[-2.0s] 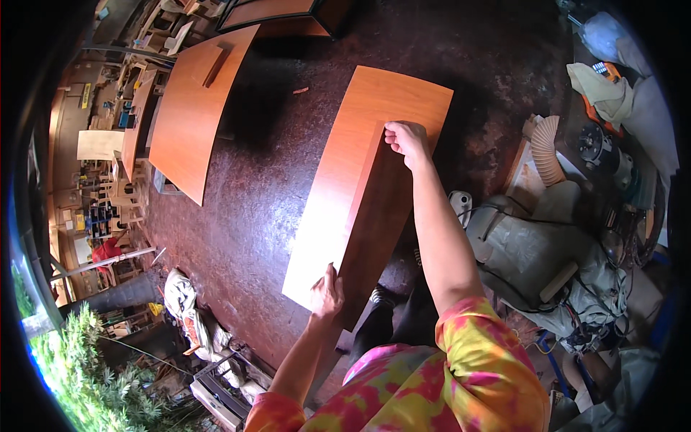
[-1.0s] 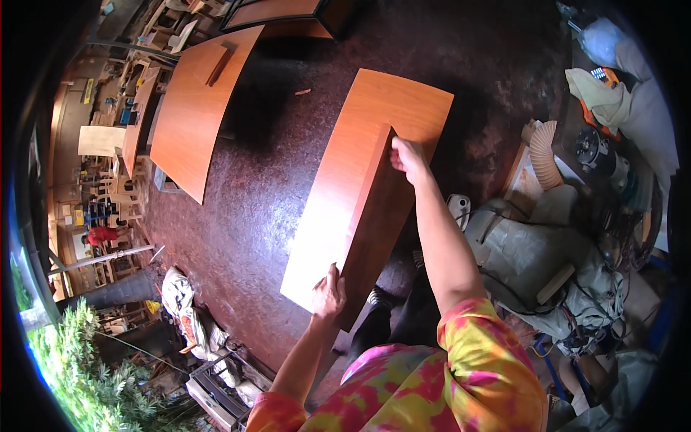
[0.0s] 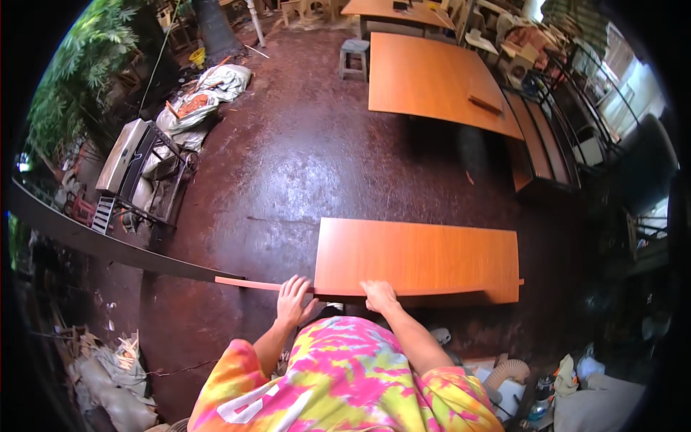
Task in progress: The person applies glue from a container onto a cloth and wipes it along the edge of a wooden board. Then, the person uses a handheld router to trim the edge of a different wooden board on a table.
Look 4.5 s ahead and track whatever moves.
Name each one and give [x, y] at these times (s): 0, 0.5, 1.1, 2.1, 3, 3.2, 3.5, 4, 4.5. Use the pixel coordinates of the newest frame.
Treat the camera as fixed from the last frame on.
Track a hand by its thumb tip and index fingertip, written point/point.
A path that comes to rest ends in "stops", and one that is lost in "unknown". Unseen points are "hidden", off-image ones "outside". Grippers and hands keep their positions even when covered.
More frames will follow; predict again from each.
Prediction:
orange laminated wooden board: [362, 296] [358, 290] [379, 296] [365, 289] [460, 152] [493, 190] [461, 262] [435, 300] [440, 304]
left hand: [315, 296]/[309, 280] [284, 337]/[280, 336] [265, 283]/[271, 282] [216, 249]/[220, 251] [351, 164]/[357, 170] [408, 155]/[406, 156] [426, 218]/[408, 214] [406, 269]/[389, 270] [418, 279]/[404, 277]
right hand: [370, 294]/[366, 283] [363, 289]/[362, 284] [358, 293]/[356, 288] [360, 282]/[358, 276] [514, 197]/[520, 185] [530, 233]/[538, 227] [484, 295]/[489, 289] [453, 325]/[457, 319] [459, 323]/[464, 321]

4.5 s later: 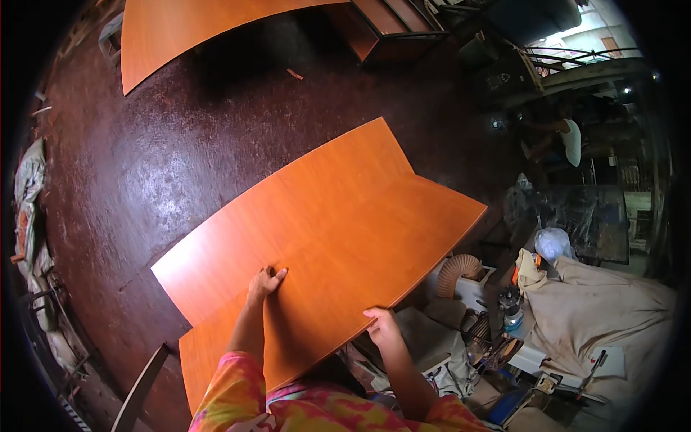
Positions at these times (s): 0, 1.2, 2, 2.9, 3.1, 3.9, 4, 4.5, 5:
orange laminated wooden board: [329, 286] [338, 240] [337, 262] [349, 228] [340, 224] [303, 291] [290, 299] [280, 307] [281, 309]
teal and silver handheld router: [511, 313] [511, 313] [511, 313] [513, 312] [507, 301] [421, 412] [367, 431] [270, 392] [266, 379]
left hand: [286, 267]/[272, 268] [281, 331]/[281, 310] [269, 314]/[271, 292] [263, 307]/[264, 284] [259, 309]/[256, 283] [259, 321]/[270, 301] [258, 326]/[271, 309] [261, 349]/[261, 321] [264, 359]/[269, 327]
right hand: [365, 309]/[370, 295] [390, 175]/[391, 171] [299, 259]/[330, 242] [513, 313]/[501, 313] [521, 298]/[507, 297] [445, 401]/[438, 383] [398, 416]/[386, 402] [268, 390]/[270, 369] [265, 371]/[265, 360]

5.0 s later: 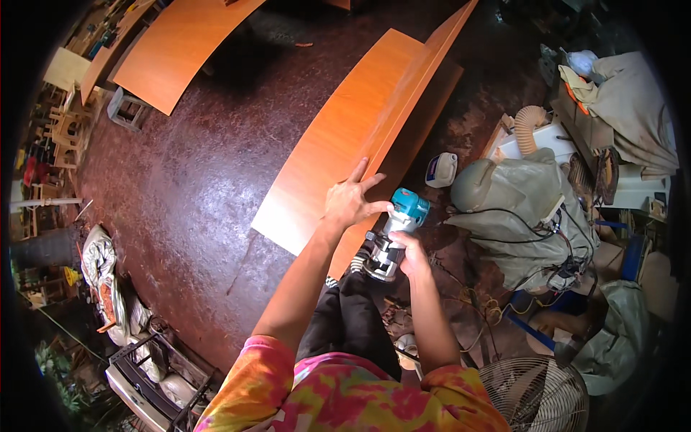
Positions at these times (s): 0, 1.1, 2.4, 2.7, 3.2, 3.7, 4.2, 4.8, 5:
orange laminated wooden board: [383, 140] [391, 138] [369, 164] [379, 162] [390, 163] [387, 168] [390, 169] stops
teal and silver handheld router: [395, 233] [429, 263] [390, 265] [385, 271] [388, 268] [407, 253] [410, 254] [411, 259] [419, 262]
left hand: [386, 209]/[379, 172] [349, 206]/[355, 166] [374, 225]/[372, 187] [369, 225]/[380, 186] [378, 221]/[395, 193] [399, 219]/[392, 188] [410, 234]/[397, 188] [410, 240]/[396, 188] [403, 231]/[399, 190]
right hand: [392, 232]/[389, 225] [426, 268]/[418, 251] [400, 263]/[388, 245] [395, 271]/[379, 257] [399, 267]/[383, 256] [407, 248]/[406, 236] [406, 252]/[406, 237] [405, 255]/[406, 243] [415, 258]/[416, 246]

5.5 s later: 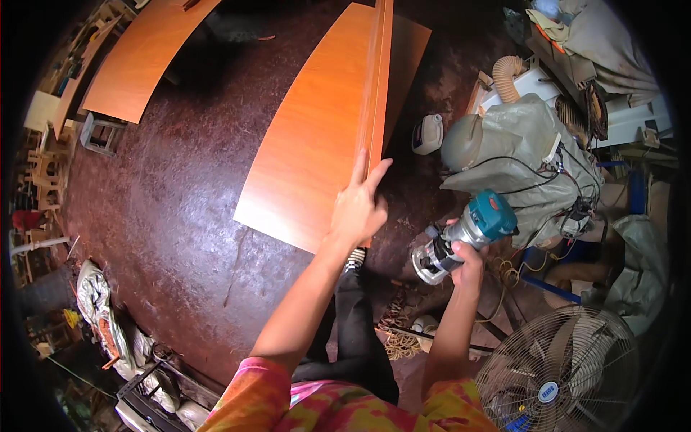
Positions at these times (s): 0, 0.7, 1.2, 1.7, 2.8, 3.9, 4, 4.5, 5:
orange laminated wooden board: [373, 119] [338, 124] [319, 138] [325, 158] [328, 156] [329, 172] [329, 170] [323, 165] [310, 175]
teal and silver handheld router: [464, 235] [453, 257] [428, 260] [401, 274] [354, 257] [356, 265] [353, 262] [352, 254] [392, 271]
left hand: [374, 196]/[387, 158] [315, 205]/[312, 152] [303, 216]/[293, 167] [325, 218]/[312, 183] [327, 227]/[320, 185] [325, 225]/[317, 187] [326, 225]/[318, 187] [330, 226]/[321, 187] [321, 227]/[309, 207]
right hand: [455, 244]/[465, 212] [446, 265]/[455, 233] [416, 270]/[422, 236] [377, 280]/[410, 238] [330, 252]/[367, 217] [331, 258]/[374, 224] [328, 254]/[367, 220] [326, 244]/[365, 213] [369, 266]/[412, 237]

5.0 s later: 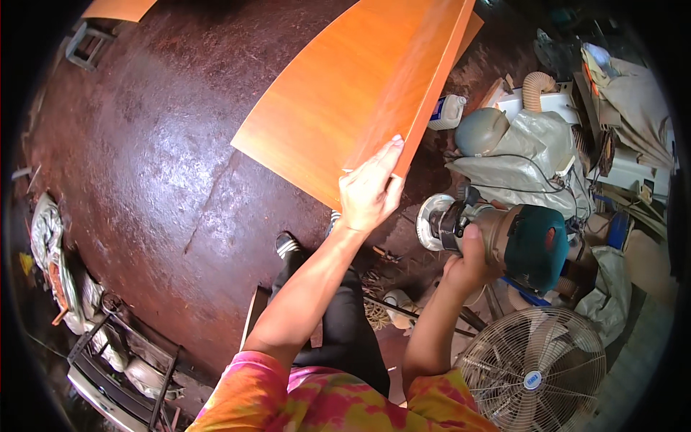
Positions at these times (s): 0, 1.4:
teal and silver handheld router: [494, 238] [483, 200]
left hand: [396, 169]/[400, 139] [381, 171]/[390, 124]
right hand: [470, 227]/[518, 206] [452, 182]/[510, 154]

